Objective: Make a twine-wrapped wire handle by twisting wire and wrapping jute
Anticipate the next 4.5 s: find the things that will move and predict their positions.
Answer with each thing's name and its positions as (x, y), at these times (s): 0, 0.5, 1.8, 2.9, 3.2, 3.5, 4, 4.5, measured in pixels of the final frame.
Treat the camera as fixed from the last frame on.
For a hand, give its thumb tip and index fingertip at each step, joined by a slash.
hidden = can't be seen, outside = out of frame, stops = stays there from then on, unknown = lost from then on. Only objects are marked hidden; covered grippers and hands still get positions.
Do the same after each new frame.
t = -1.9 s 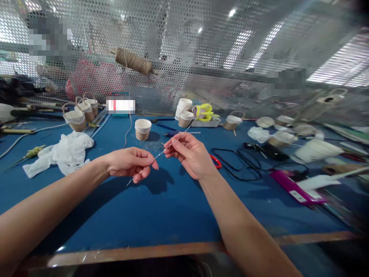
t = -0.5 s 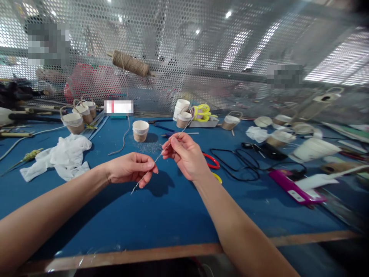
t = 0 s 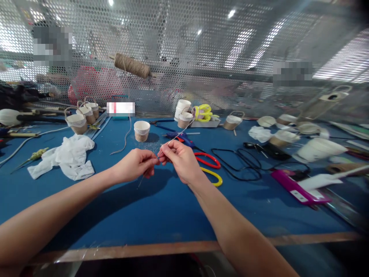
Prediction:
thin silver wire: (161, 154) (158, 155) (161, 155) (163, 154) (163, 155) (167, 156) (164, 140) (162, 142)
left hand: (160, 160)/(154, 169) (157, 165)/(150, 172) (158, 168)/(156, 173) (156, 168)/(154, 177) (156, 169)/(153, 179) (155, 172)/(153, 182) (147, 146)/(148, 145) (136, 131)/(138, 135)
right hand: (161, 145)/(163, 151) (157, 149)/(159, 154) (162, 146)/(163, 152) (167, 142)/(168, 144) (169, 141)/(170, 142) (187, 129)/(185, 131) (185, 130)/(187, 133) (186, 129)/(184, 130)

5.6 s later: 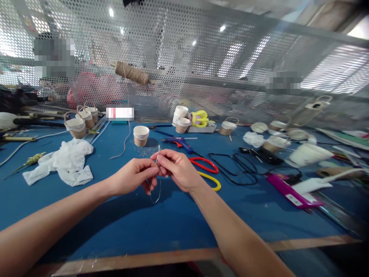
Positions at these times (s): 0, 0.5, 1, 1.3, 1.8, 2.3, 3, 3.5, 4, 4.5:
thin silver wire: (159, 183) (153, 183) (152, 175) (148, 167) (150, 167) (151, 174) (152, 175) (150, 168) (148, 164) (143, 158)
left hand: (162, 168)/(160, 178) (156, 159)/(150, 161) (146, 148)/(142, 151) (145, 146)/(141, 150) (147, 149)/(145, 153) (151, 154)/(149, 156) (150, 154)/(153, 156) (148, 150)/(146, 154) (144, 147)/(143, 150) (138, 141)/(138, 145)
right hand: (157, 156)/(152, 159) (150, 165)/(145, 170) (157, 156)/(155, 157) (142, 169)/(149, 157) (150, 167)/(146, 170) (145, 166)/(145, 171) (148, 167)/(147, 171) (146, 168)/(146, 172) (146, 170)/(149, 176) (145, 174)/(147, 177)

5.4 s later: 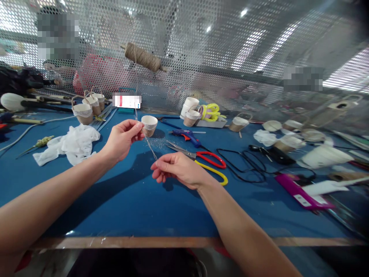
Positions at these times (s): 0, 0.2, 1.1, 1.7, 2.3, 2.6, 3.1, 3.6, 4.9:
thin silver wire: (149, 145) (149, 144) (149, 144) (149, 144) (147, 144) (153, 148) (140, 154) (138, 152) (148, 152)
blue-handled pliers: (170, 120) (170, 120) (170, 120) (170, 120) (170, 120) (170, 120) (170, 120) (169, 119) (193, 141)
left hand: (142, 125)/(142, 128) (141, 124)/(141, 127) (138, 123)/(140, 126) (138, 123)/(138, 126) (141, 126)/(138, 130) (150, 144)/(161, 139) (154, 152)/(157, 152) (154, 153)/(153, 157) (164, 149)/(164, 150)
right hand: (154, 164)/(153, 170) (155, 161)/(155, 169) (153, 159)/(153, 166) (155, 157)/(155, 164) (153, 158)/(155, 165) (157, 159)/(159, 166) (171, 116)/(171, 121) (164, 119)/(166, 117) (181, 146)/(176, 136)

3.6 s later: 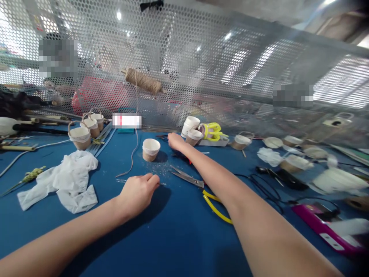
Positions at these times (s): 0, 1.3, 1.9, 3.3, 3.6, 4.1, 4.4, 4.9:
thin silver wire: (138, 182) (151, 190) (151, 195) stops
blue-handled pliers: (169, 139) (203, 181) (180, 195) stops
left hand: (156, 184)/(155, 187) (170, 188)/(168, 186) (172, 190)/(168, 202) (167, 190)/(168, 201) (166, 188)/(169, 197) (165, 189)/(168, 197) (165, 189)/(168, 199) (166, 187)/(168, 195)
right hand: (164, 139)/(166, 136) (189, 185)/(181, 170) (173, 199)/(170, 185) (171, 198)/(170, 188) (171, 196)/(170, 187) (171, 196)/(170, 188) (172, 196)/(169, 192) (168, 200)/(169, 185)

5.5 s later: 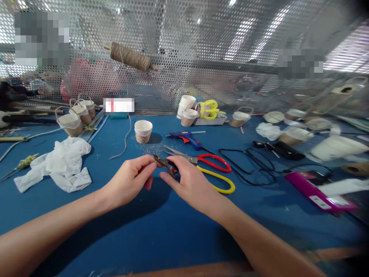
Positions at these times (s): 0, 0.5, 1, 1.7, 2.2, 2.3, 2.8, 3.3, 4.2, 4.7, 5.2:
thin silver wire: (141, 172) (142, 172) (140, 171) (138, 179) (140, 173) (141, 174) (139, 178) (139, 178) (140, 173) (138, 180) (138, 180)
right hand: (161, 172)/(163, 162) (162, 172)/(164, 165) (159, 175)/(164, 167) (161, 176)/(164, 169) (159, 174)/(165, 166) (160, 173)/(164, 167) (160, 174)/(163, 170) (160, 175)/(166, 160) (159, 174)/(165, 166) (160, 176)/(164, 166) (160, 174)/(165, 172)

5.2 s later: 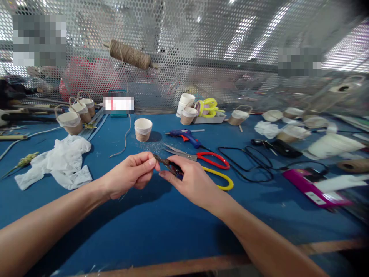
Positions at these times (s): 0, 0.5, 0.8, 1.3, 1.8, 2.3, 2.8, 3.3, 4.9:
thin silver wire: (138, 177) (140, 174) (140, 174) (133, 166) (141, 192) (143, 197) (140, 200) (131, 168) (143, 165)
blue-handled pliers: (172, 167) (174, 163) (174, 165) (170, 162) hidden hidden hidden hidden (172, 175)
left hand: (159, 158)/(156, 170) (158, 158)/(160, 163) (159, 159)/(160, 167) (148, 149)/(152, 151) (161, 174)/(157, 172) (157, 172)/(156, 177) (161, 174)/(158, 177) (153, 171)/(152, 177) unknown
right hand: (160, 171)/(165, 170) (160, 171)/(163, 162) (160, 170)/(164, 166) (163, 169)/(170, 156) (162, 161)/(164, 167) (161, 165)/(164, 172) (163, 170)/(166, 174) (161, 167)/(166, 177) (167, 158)/(167, 167)

